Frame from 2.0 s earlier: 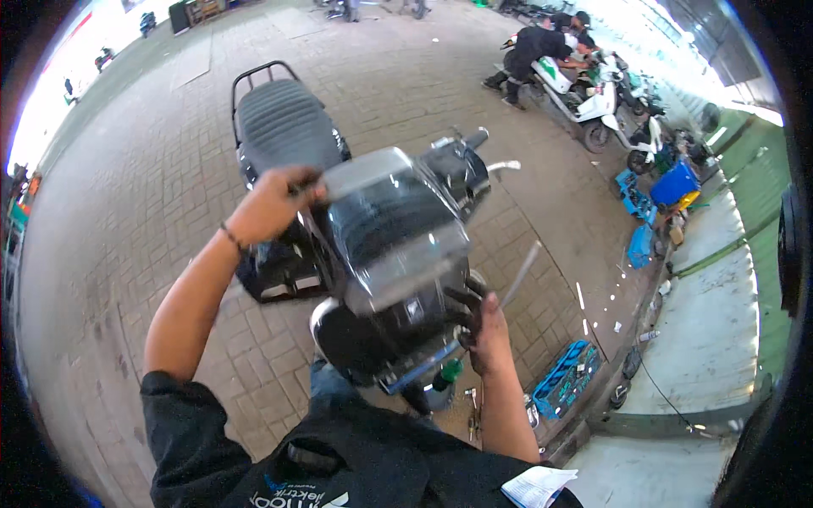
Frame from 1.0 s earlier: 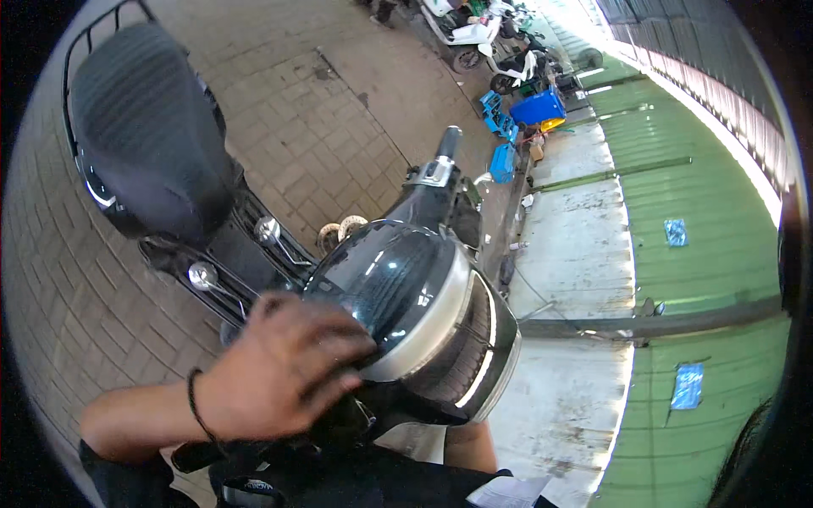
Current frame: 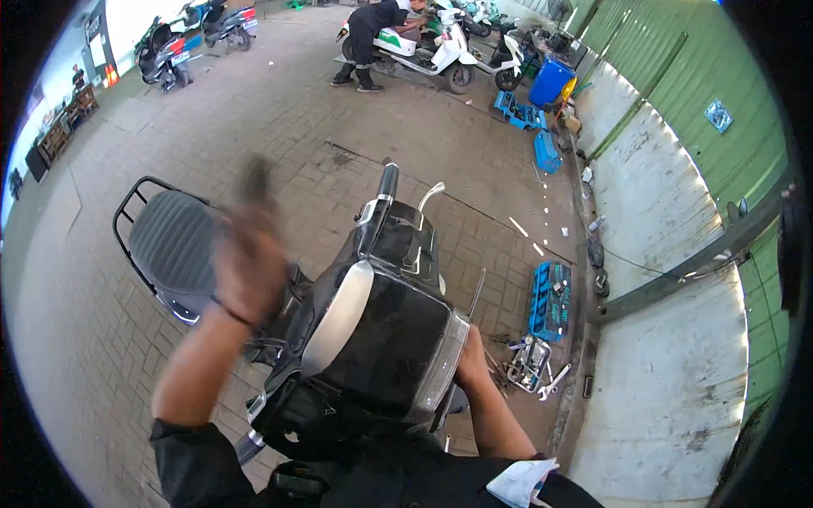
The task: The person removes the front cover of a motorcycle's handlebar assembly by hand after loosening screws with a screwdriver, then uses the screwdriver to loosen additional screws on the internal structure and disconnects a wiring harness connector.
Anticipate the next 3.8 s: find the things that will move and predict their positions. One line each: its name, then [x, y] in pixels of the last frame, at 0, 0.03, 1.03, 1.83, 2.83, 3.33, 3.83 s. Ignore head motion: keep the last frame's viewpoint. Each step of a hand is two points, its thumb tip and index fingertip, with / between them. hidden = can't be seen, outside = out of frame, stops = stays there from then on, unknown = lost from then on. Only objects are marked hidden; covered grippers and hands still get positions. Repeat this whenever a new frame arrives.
black headlight cover with silver trim: [375, 337] [379, 336] [484, 350] [525, 362] [515, 379] [515, 388] [523, 404]
long green-handled screwdriver: [470, 317] [470, 314] [506, 325] [548, 340] [566, 363] [565, 375] [574, 394]
white wiring connector with black cable: hidden hidden hidden [436, 343] [420, 369] [424, 370] [451, 375]
left hand: [248, 222]/[304, 192] [256, 228]/[313, 198] [483, 375]/[460, 337] [516, 392]/[510, 357] [394, 358]/[407, 362] [401, 356]/[415, 355] [425, 368]/[439, 364]
right hand: [443, 335]/[439, 329] [440, 336]/[436, 327] [515, 322]/[468, 306] [550, 342]/[513, 330] [563, 369]/[533, 358] [561, 380]/[531, 367] [570, 398]/[542, 382]

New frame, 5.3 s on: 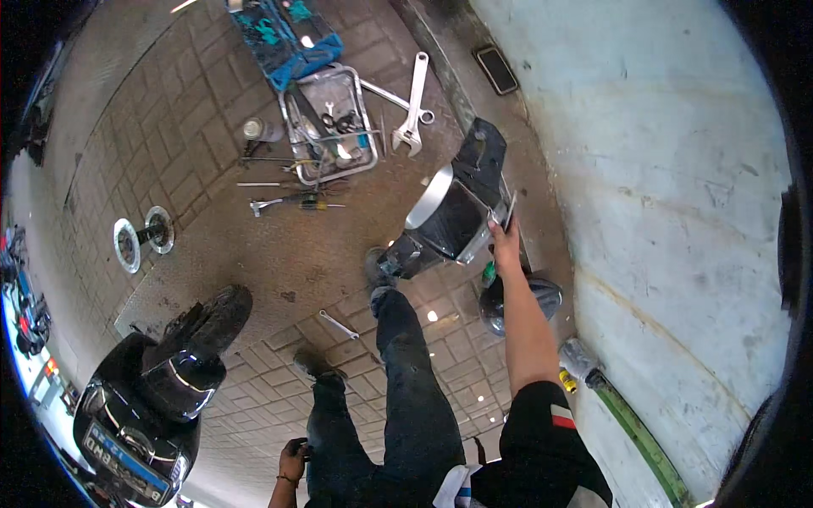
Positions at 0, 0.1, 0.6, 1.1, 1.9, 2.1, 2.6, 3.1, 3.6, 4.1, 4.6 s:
black headlight cover with silver trim: [451, 212] [456, 204] [450, 203] [435, 199] [435, 199] [435, 199] [435, 199] [435, 199] [435, 199] [435, 199] hidden
long green-handled screwdriver: [504, 229] [505, 214] [468, 201] [398, 237] [207, 503] outside outside outside outside outside outside
left hand: [305, 444]/[306, 440] [301, 438]/[303, 436] [314, 434]/[315, 433] [334, 420]/[326, 413] outside/[187, 506] outside outside/[144, 507] outside/[142, 507] outside/[142, 505] outside/[142, 503] [145, 504]/[141, 500]
right hand: [488, 222]/[508, 206] [488, 211]/[510, 194] [459, 210]/[488, 190] [390, 252]/[403, 238] [241, 495]/[222, 483] outside/[192, 495] outside/[164, 494] outside/[171, 499] outside/[172, 500] outside outside

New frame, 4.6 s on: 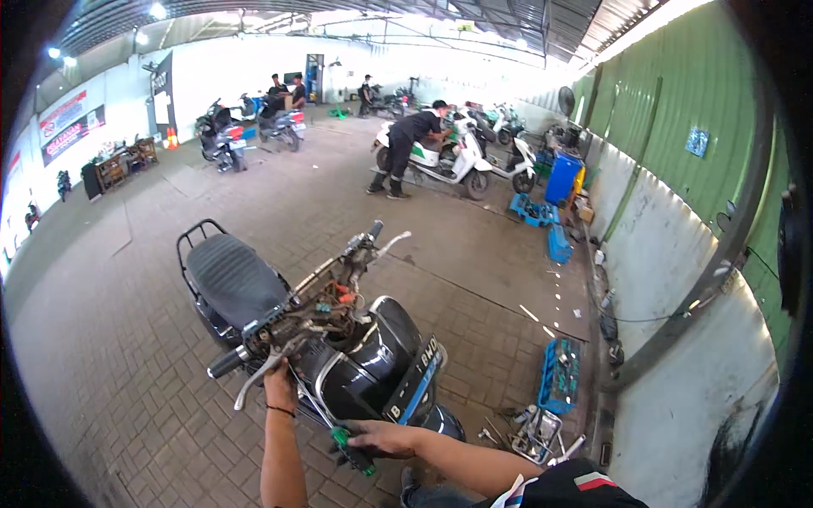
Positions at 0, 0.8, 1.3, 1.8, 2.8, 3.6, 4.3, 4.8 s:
long green-handled screwdriver: [328, 419] [327, 423] [346, 423] [340, 417] [340, 419] [340, 429] [345, 434] [330, 453]
left hand: [285, 358]/[285, 351] [288, 365]/[284, 359] [300, 358]/[303, 355] [297, 355]/[305, 352] [295, 358]/[292, 351] [292, 363]/[289, 357] [275, 389]/[277, 392] [274, 435]/[285, 434]
right hand: [346, 437]/[335, 427] [338, 439]/[326, 444] [347, 438]/[330, 429] [342, 437]/[324, 425] [327, 409]/[331, 416] [321, 410]/[326, 417] [348, 442]/[347, 436] [331, 469]/[329, 467]

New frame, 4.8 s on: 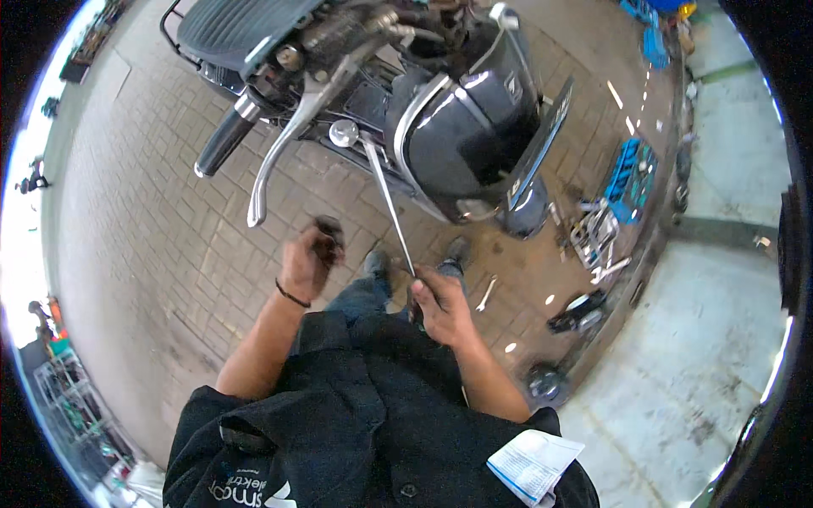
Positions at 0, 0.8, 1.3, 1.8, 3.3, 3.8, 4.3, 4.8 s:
long green-handled screwdriver: [406, 254] [374, 282] [367, 251] [379, 246] [406, 209] [396, 183] [393, 190] [404, 212]
left hand: [319, 228]/[333, 221] [274, 158]/[301, 183] [277, 133]/[296, 155] [281, 128]/[293, 153] [327, 111]/[349, 131] [329, 124]/[357, 128] [216, 204]/[244, 214] [222, 156]/[248, 163]
right hand: [410, 285]/[403, 276] [416, 360]/[415, 301] [401, 325]/[404, 268] [454, 298]/[417, 264] [471, 316]/[488, 263] [425, 232]/[448, 210] [387, 187]/[402, 177] [348, 167]/[364, 151]

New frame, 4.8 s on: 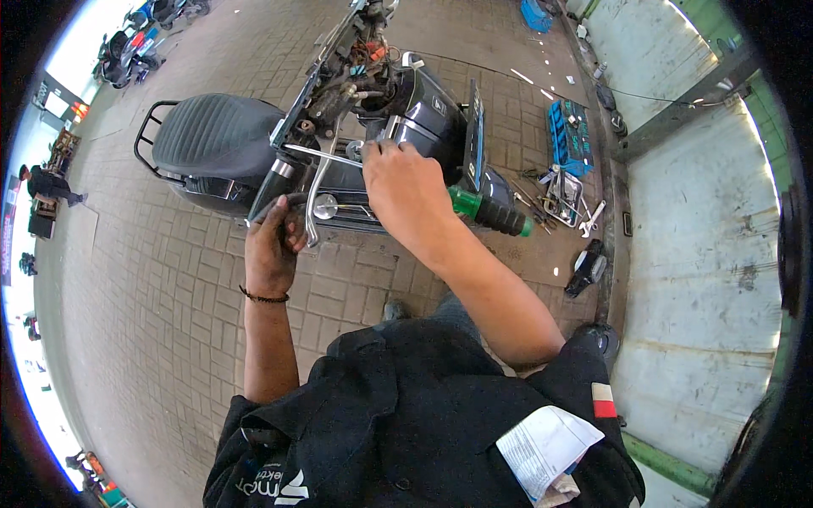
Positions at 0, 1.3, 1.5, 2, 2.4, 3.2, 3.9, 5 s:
long green-handled screwdriver: [413, 182] [446, 259] [447, 277] [450, 237] [449, 189] [435, 149] [453, 94] [442, 94]
left hand: [280, 196]/[298, 199] [322, 209]/[347, 210] [335, 211]/[347, 229] [355, 177]/[377, 196] [322, 135]/[336, 136] [311, 130]/[320, 131] [264, 151]/[250, 163] [272, 148]/[257, 180]
right hand: [374, 167]/[377, 159] [435, 261]/[432, 246] [445, 285]/[444, 274] [461, 266]/[454, 244] [503, 230]/[489, 193] [516, 174]/[487, 138] [507, 121]/[481, 91] [509, 124]/[478, 95]

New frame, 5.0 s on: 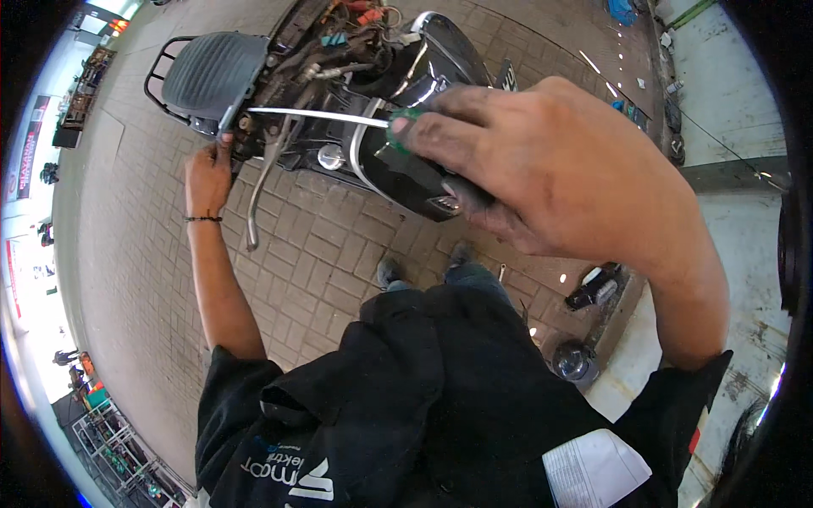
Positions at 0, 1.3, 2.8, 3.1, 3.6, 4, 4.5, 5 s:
long green-handled screwdriver: [375, 122] [329, 171] [299, 202] [322, 178] [396, 112] [418, 78] [414, 95] [476, 47]
left hand: [230, 131]/[223, 157] [236, 126]/[230, 147] [234, 121]/[234, 137] [232, 122]/[226, 142] [236, 111]/[229, 138] [237, 117]/[233, 93] [237, 116]/[227, 140] [238, 121]/[239, 143]
right hand: [484, 183]/[437, 129] [424, 242]/[408, 172] [369, 262]/[361, 179] [407, 258]/[373, 183] [499, 211]/[515, 109] [501, 207]/[516, 71] [549, 201]/[432, 164] [569, 215]/[640, 64]

